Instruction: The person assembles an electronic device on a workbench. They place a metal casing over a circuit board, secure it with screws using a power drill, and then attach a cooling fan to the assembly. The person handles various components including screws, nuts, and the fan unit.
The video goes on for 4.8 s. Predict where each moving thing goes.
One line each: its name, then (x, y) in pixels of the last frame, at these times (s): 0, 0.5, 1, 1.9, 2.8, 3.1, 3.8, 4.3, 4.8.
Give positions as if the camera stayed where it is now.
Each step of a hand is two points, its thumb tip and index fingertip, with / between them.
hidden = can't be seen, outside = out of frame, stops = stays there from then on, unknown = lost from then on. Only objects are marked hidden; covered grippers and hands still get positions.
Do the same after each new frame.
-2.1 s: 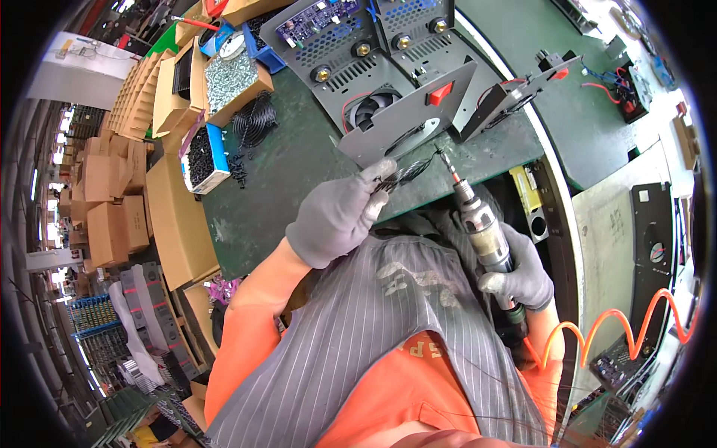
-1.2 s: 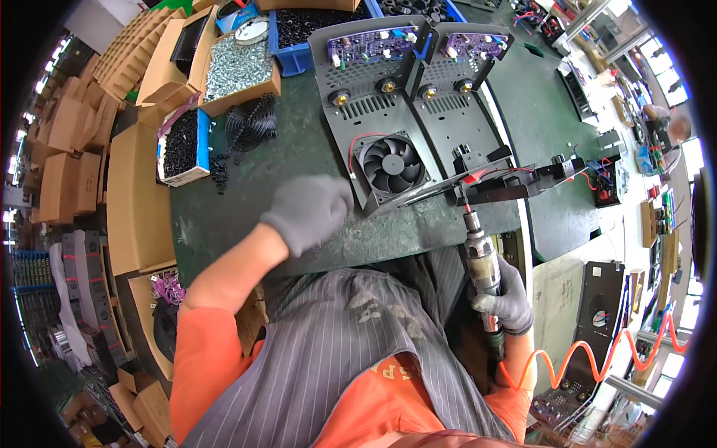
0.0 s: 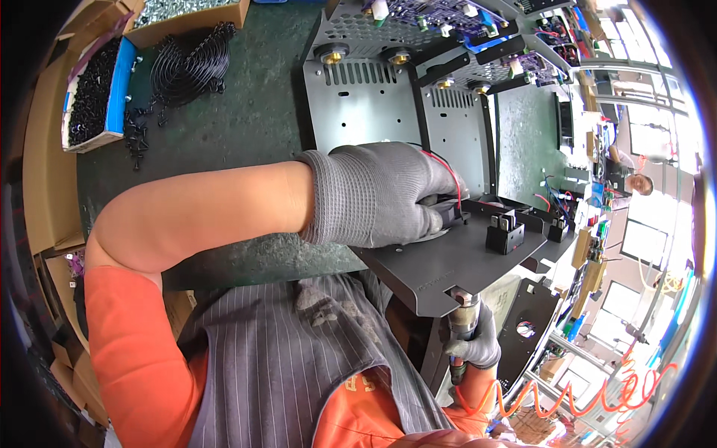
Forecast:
pneumatic screwdriver: (463, 321) (462, 318) (452, 304) (381, 284) (381, 289) (379, 288) (369, 299) (363, 325) (367, 331)
black cooling fan with red wire: (446, 211) (443, 213) (437, 228) (403, 223) stops
small black screw: hidden hidden hidden hidden hidden hidden hidden (324, 248) (335, 266)
left hand: (426, 222)/(451, 194) (422, 219)/(452, 193) (414, 234)/(430, 185) (338, 190)/(341, 172) (134, 160)/(132, 145) (170, 118)/(169, 111) (204, 158)/(217, 139) (306, 239)/(323, 230) (334, 279)/(341, 265)
right hand: (444, 352)/(448, 299) (448, 353)/(447, 298) (436, 348)/(440, 298) (366, 320)/(370, 269) (372, 322)/(374, 275) (369, 322)/(370, 275) (360, 335)/(355, 291) (357, 372)/(350, 311) (364, 374)/(351, 316)

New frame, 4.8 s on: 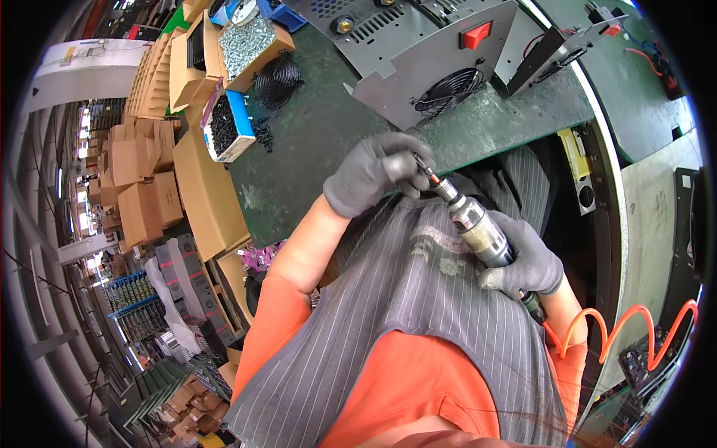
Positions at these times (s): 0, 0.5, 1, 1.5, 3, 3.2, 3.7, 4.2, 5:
pneumatic screwdriver: (483, 235) (502, 208) (496, 210) (489, 211) (495, 201) (493, 203) (470, 218) (475, 221) (481, 204)
small black screw: (417, 158) (458, 118) (437, 110) (419, 102) hidden hidden hidden hidden hidden
small black screw: hidden hidden hidden hidden hidden hidden (388, 150) (412, 143) (429, 125)
left hand: (414, 167)/(429, 160) (439, 135)/(394, 89) (432, 121)/(418, 96) (431, 119)/(419, 93) (268, 124)/(270, 121) (269, 122)/(269, 122) (367, 148)/(382, 141) (391, 142)/(409, 133) (409, 141)/(402, 112)
right hand: (481, 288)/(468, 224) (499, 255)/(492, 206) (496, 258)/(482, 205) (482, 266)/(474, 205) (487, 239)/(491, 195) (484, 238)/(487, 199) (464, 272)/(460, 211) (468, 269)/(465, 209) (471, 247)/(473, 198)

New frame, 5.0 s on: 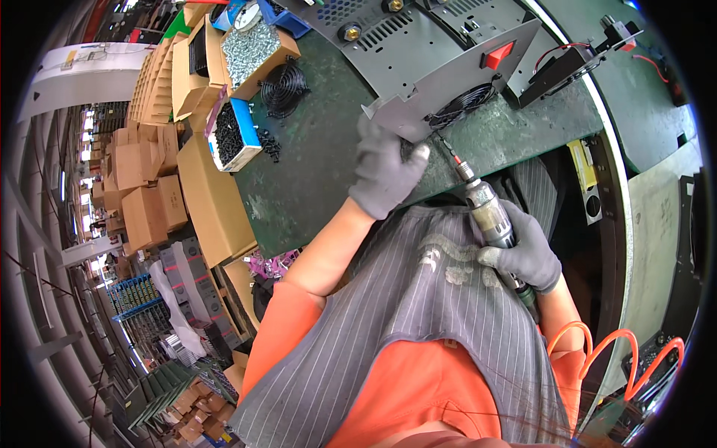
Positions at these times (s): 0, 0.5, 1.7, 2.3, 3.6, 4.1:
pneumatic screwdriver: (491, 217) (484, 208) (488, 218) (487, 219) (488, 237) (512, 226)
small black screw: hidden hidden hidden hidden (433, 153) (465, 140)
left hand: (418, 153)/(412, 123) (415, 152)/(414, 122) (282, 145)/(278, 141) (286, 145)/(284, 142) (420, 151)/(432, 147) (452, 204)/(458, 193)
right hand: (480, 261)/(482, 211) (474, 247)/(472, 200) (478, 258)/(477, 217) (476, 259)/(477, 217) (482, 288)/(475, 228) (500, 271)/(505, 211)

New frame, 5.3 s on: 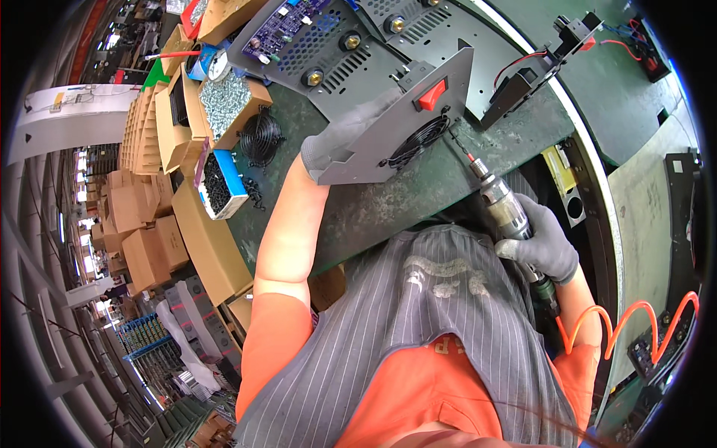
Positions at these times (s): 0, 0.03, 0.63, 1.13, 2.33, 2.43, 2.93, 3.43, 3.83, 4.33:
pneumatic screwdriver: (507, 215) (507, 214) (505, 205) (595, 270) (604, 232) stops
grey metal casing with circuit board and red switch: (367, 94) (368, 94) (368, 93) (363, 98) hidden hidden hidden hidden (349, 89) (332, 60)
left hand: (399, 130)/(416, 100) (400, 135)/(417, 99) (406, 133)/(416, 97) (373, 124)/(384, 108) unknown
right hand: (496, 252)/(497, 204) (496, 252)/(497, 205) (495, 237)/(497, 191) (581, 282)/(586, 267) (614, 196)/(616, 207) (618, 203)/(617, 215) (612, 185)/(606, 160) (611, 187)/(604, 159) (609, 179)/(603, 154) (618, 172)/(619, 160)

